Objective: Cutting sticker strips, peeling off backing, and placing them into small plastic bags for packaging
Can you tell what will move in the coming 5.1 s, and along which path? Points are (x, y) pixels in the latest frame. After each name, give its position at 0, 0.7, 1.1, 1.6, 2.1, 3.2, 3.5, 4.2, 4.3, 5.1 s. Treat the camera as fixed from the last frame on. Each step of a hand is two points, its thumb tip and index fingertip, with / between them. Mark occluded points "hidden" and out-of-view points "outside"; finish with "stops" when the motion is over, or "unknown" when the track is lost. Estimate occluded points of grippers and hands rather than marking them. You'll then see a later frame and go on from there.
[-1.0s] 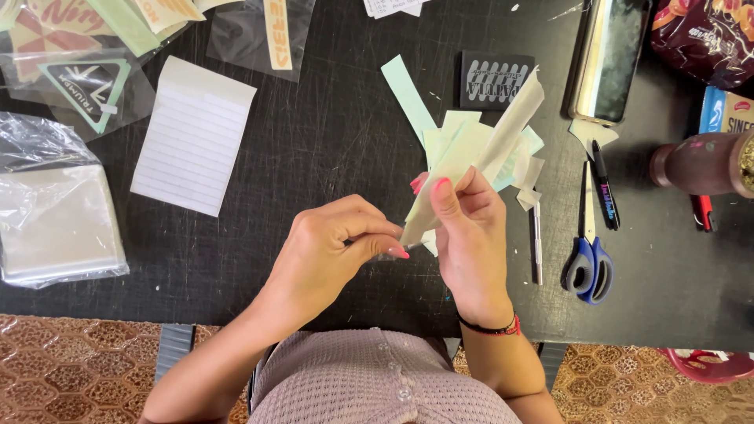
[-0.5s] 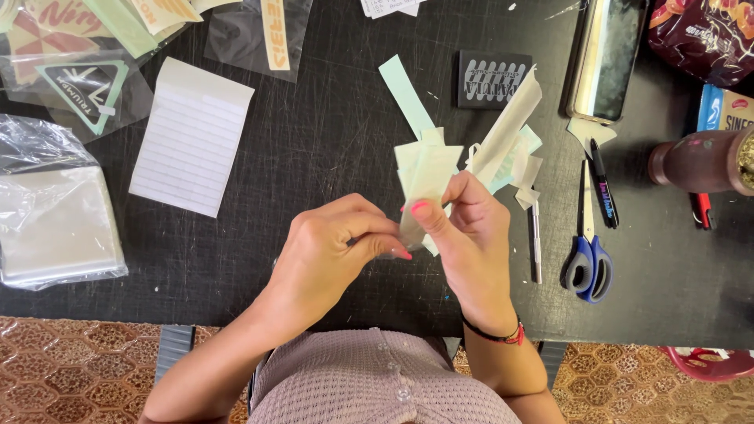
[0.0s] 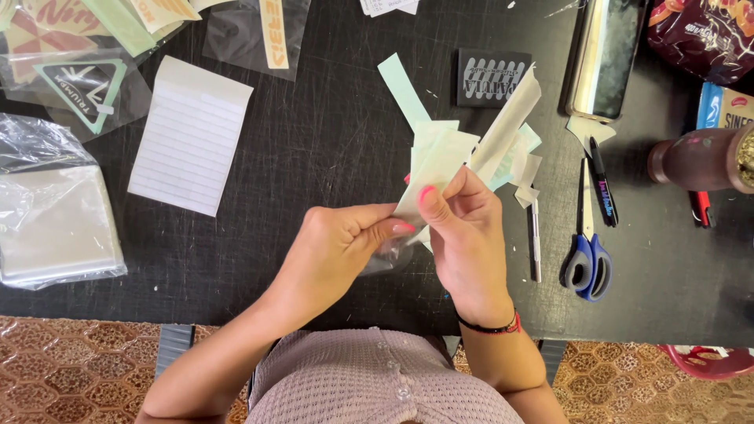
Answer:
bunch of pale green sticker strips: (431, 177) (439, 155) (432, 164) (441, 167) (428, 192) (453, 253) (381, 248) (445, 223) (437, 228) (369, 260)
small clear plastic bag: (386, 251) (399, 263) (397, 251) (397, 238) (403, 248) (453, 260) (397, 263) (435, 227) (420, 229) (389, 222)
left hand: (403, 224)/(418, 226) (401, 206)/(415, 195) (396, 211)/(406, 172) (414, 222)/(425, 222) (414, 228)/(425, 219) (398, 298)/(417, 211) (405, 270)/(428, 241) (361, 280)/(386, 170) (396, 275)/(413, 156) (383, 191)/(406, 210)
right hand: (426, 192)/(440, 211) (422, 167)/(433, 202) (422, 180)/(429, 204) (433, 184)/(440, 187) (443, 174)/(457, 130) (482, 271)/(472, 281) (447, 263)/(434, 254) (445, 169)/(451, 124) (411, 177)/(418, 133) (548, 178)/(548, 160)

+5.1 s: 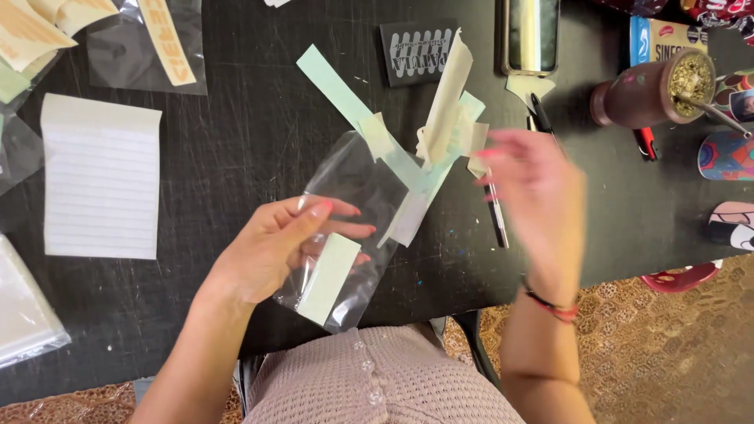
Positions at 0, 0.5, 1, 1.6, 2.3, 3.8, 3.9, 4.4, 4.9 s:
bunch of pale green sticker strips: (329, 278) (307, 266) (281, 279) (276, 301) (277, 303) (298, 310) (297, 309) (279, 228) (279, 228)
small clear plastic bag: (342, 233) (319, 221) (297, 235) (297, 265) (296, 266) (314, 286) (310, 296) (264, 211) (264, 211)
blue-handled scissors: (531, 222) (531, 222) (559, 229) (385, 343) (395, 304) (401, 277) (403, 270) (557, 215) (554, 209)
left hand: (327, 205)/(357, 216) (296, 208)/(336, 187) (281, 233)/(319, 198) (291, 249)/(332, 208) (293, 248)/(337, 207) (324, 259)/(368, 228) (325, 259)/(367, 231) (210, 179)/(159, 142) (333, 254)/(291, 194)
right hand: (492, 155)/(490, 136) (543, 223)/(559, 222) (568, 254)/(583, 236) (447, 362)/(431, 339) (418, 341)/(443, 332) (395, 313)/(424, 308) (396, 306)/(425, 304) (544, 246)/(559, 250) (591, 199)/(589, 193)

